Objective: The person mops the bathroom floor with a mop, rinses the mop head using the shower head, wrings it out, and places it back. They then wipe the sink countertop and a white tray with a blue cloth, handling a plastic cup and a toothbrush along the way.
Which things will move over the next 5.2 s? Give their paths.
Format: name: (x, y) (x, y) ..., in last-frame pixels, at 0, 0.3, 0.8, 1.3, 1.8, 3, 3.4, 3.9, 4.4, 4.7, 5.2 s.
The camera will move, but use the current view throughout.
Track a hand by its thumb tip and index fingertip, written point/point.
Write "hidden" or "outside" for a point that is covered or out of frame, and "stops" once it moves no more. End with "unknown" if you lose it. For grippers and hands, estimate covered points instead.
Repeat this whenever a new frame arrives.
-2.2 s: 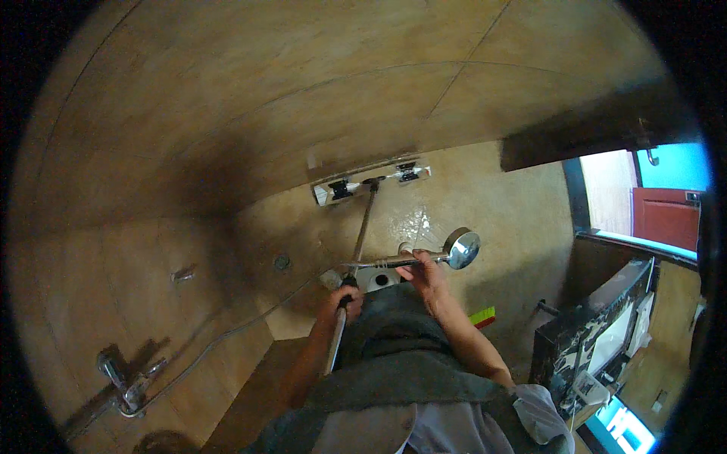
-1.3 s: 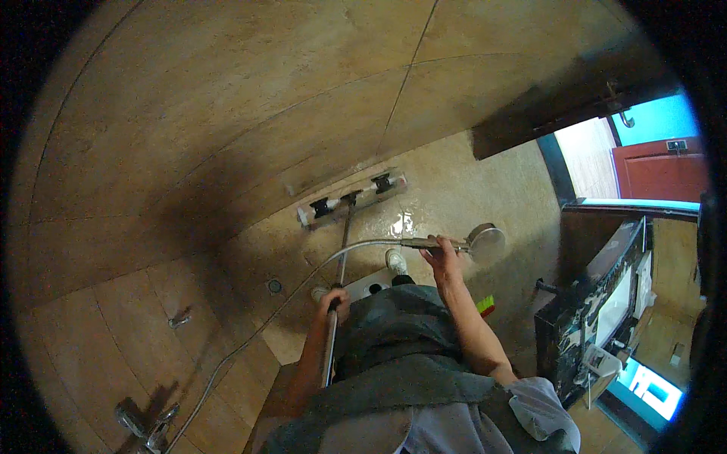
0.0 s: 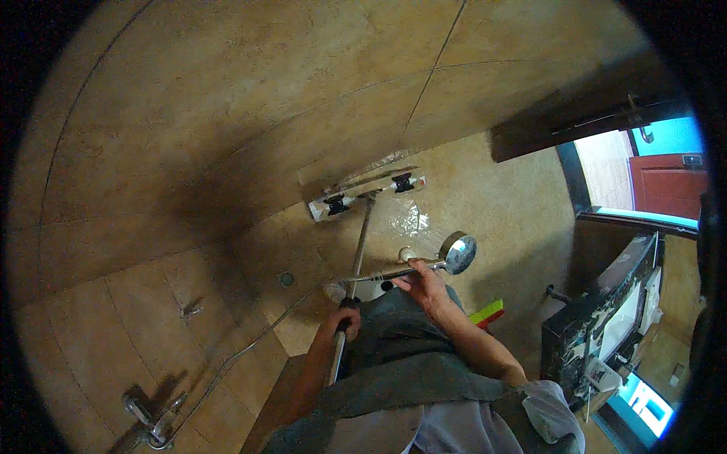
flat mop with metal pole: (369, 210) (368, 204) (377, 204) (378, 200) (388, 196) (396, 198) (395, 197) (393, 197) (386, 198) (381, 196) (384, 207)
chrome handheld shower head: (449, 257) (452, 250) (464, 251) (496, 241) (490, 243) (466, 242) (441, 243) (491, 241) (451, 239) (460, 233) (504, 236)
left hand: (356, 305)/(352, 315) (356, 286)/(354, 296) (353, 295)/(352, 306) (348, 280)/(348, 288) (349, 286)/(354, 290) (369, 280)/(366, 290) (368, 283)/(365, 294) (365, 282)/(368, 286) (382, 294)/(381, 301) (381, 275)/(385, 281) (383, 290)/(386, 292)
right hand: (413, 261)/(408, 259) (419, 251)/(413, 251) (430, 254)/(427, 253) (465, 235)/(463, 233) (457, 238)/(455, 237) (433, 242)/(431, 240) (405, 252)/(403, 250) (461, 237)/(457, 237) (420, 249)/(416, 248) (429, 242)/(424, 243) (471, 231)/(469, 230)

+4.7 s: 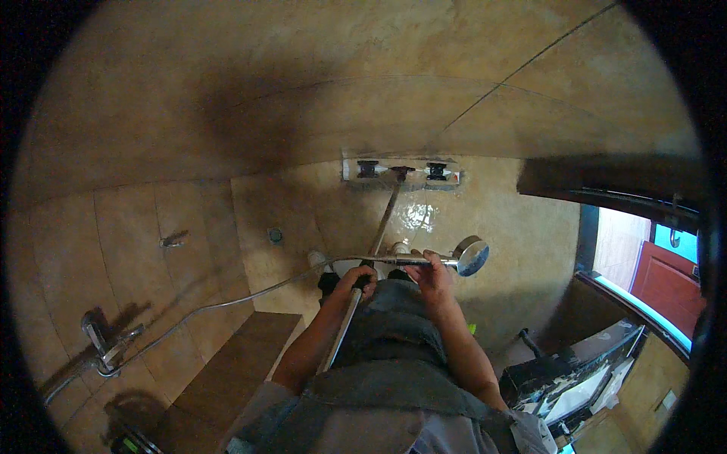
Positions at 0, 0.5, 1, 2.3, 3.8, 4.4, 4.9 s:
flat mop with metal pole: (396, 191) (396, 204) (408, 194) (394, 198) (399, 198) (408, 201) (407, 189)
chrome handheld shower head: (461, 258) (503, 276) (501, 281) (458, 263) (494, 274) stops
left hand: (369, 270)/(371, 278) (366, 287)/(368, 290) (367, 288)/(363, 295) (362, 281)/(362, 289) (351, 278)/(351, 287) (358, 280)/(359, 286) (358, 267)/(361, 273)
right hand: (428, 255)/(422, 253) (473, 259)/(471, 257) (472, 266)/(471, 263) (423, 256)/(420, 254) (464, 261)/(461, 259) (461, 265)/(460, 263) (466, 261)/(464, 259)

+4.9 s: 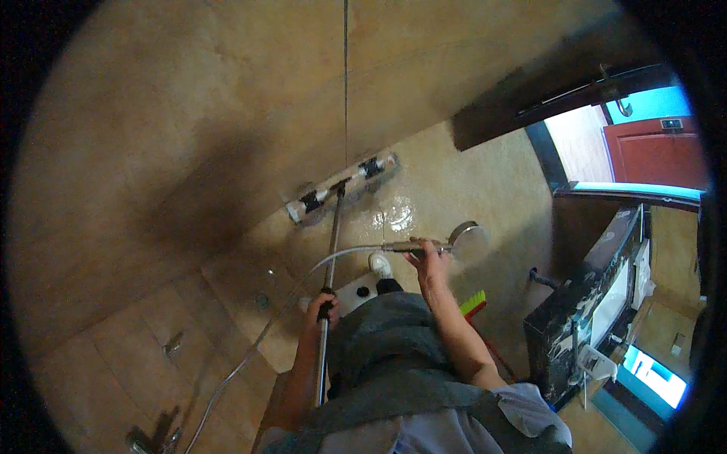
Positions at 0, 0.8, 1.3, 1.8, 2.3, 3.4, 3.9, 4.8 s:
flat mop with metal pole: (338, 207) (342, 215) (341, 216) (347, 221) (347, 213) (345, 208) (343, 208) (345, 228)
chrome handheld shower head: (459, 243) (443, 251) (421, 251) (452, 246) (469, 237) (442, 244) (458, 237) (420, 251)
left hand: (329, 298)/(335, 302) (336, 311)/(341, 320) (338, 308)/(343, 315) (334, 324)/(335, 333) (331, 302)/(335, 309) (336, 303)/(338, 311) (335, 296)/(338, 301) (341, 337)/(336, 347)
right hand: (425, 244)/(423, 243) (405, 256)/(403, 254) (387, 263)/(385, 262) (417, 250)/(412, 249) (436, 241)/(433, 240) (406, 251)/(404, 248) (422, 239)/(420, 237) (387, 267)/(383, 265)

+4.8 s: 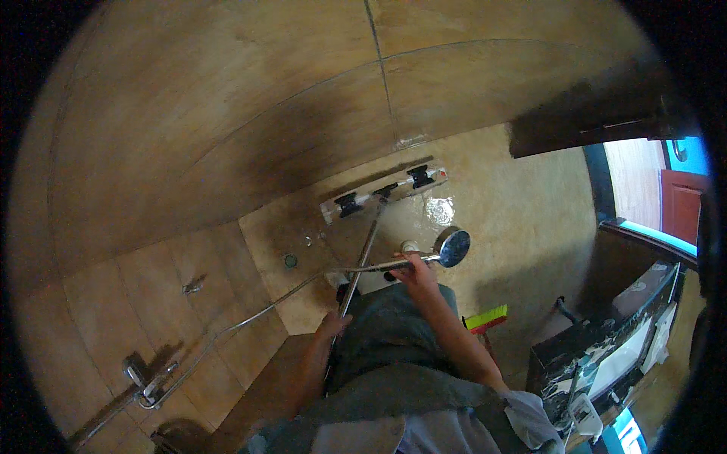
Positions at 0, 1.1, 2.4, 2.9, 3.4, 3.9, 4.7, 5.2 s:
flat mop with metal pole: (379, 210) (383, 203) (387, 194) (391, 190) (391, 197) (395, 190) (386, 198) (337, 243)
chrome handheld shower head: (444, 250) (437, 257) (486, 236) (473, 237) (453, 241) (465, 241) (433, 239) (484, 198)
left hand: (350, 315)/(343, 323) (351, 275)/(350, 282) (361, 260)/(356, 268) (365, 258)/(359, 267) (365, 262)/(360, 270) (367, 260)/(361, 269) (369, 265)/(365, 268) (283, 377)/(276, 375)
right hand: (408, 257)/(405, 255) (408, 258)/(407, 255) (451, 228)/(450, 229) (441, 236)/(440, 235) (421, 242)/(418, 240) (435, 241)/(432, 239) (405, 239)/(402, 241) (460, 192)/(460, 196)

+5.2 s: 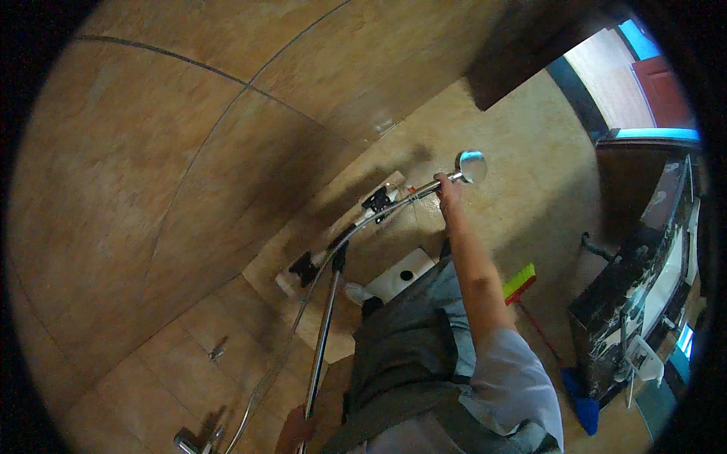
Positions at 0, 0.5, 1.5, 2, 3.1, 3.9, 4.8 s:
flat mop with metal pole: (338, 268) (342, 285) (369, 274) (356, 295) outside stops
chrome handheld shower head: (463, 170) (428, 162) (478, 156) (474, 213) (273, 324) hidden hidden
left hand: (319, 416)/(314, 416) outside (366, 322)/(376, 325) (343, 371)/(356, 361) (216, 406)/(208, 405) outside unknown
right hand: (436, 175)/(438, 177) (413, 173)/(418, 181) (447, 169)/(440, 179) (447, 228)/(443, 233) (277, 338)/(281, 331) (242, 401)/(230, 386) (163, 442)/(151, 431)

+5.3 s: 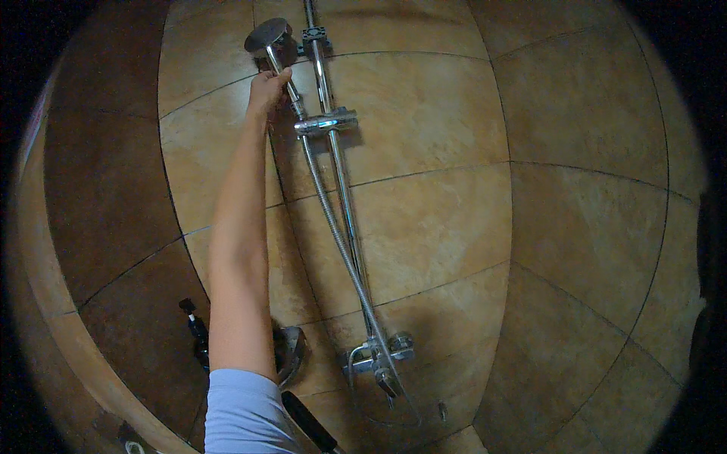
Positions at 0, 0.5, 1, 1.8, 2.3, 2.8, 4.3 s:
flat mop with metal pole: (311, 426) (311, 426) (311, 426) outside hidden hidden hidden
left hand: (290, 69)/(286, 81) (299, 81)/(291, 92) (308, 107)/(293, 105) outside unknown
right hand: (458, 359)/(464, 343) (467, 380)/(472, 365) (496, 451)/(500, 441) outside unknown

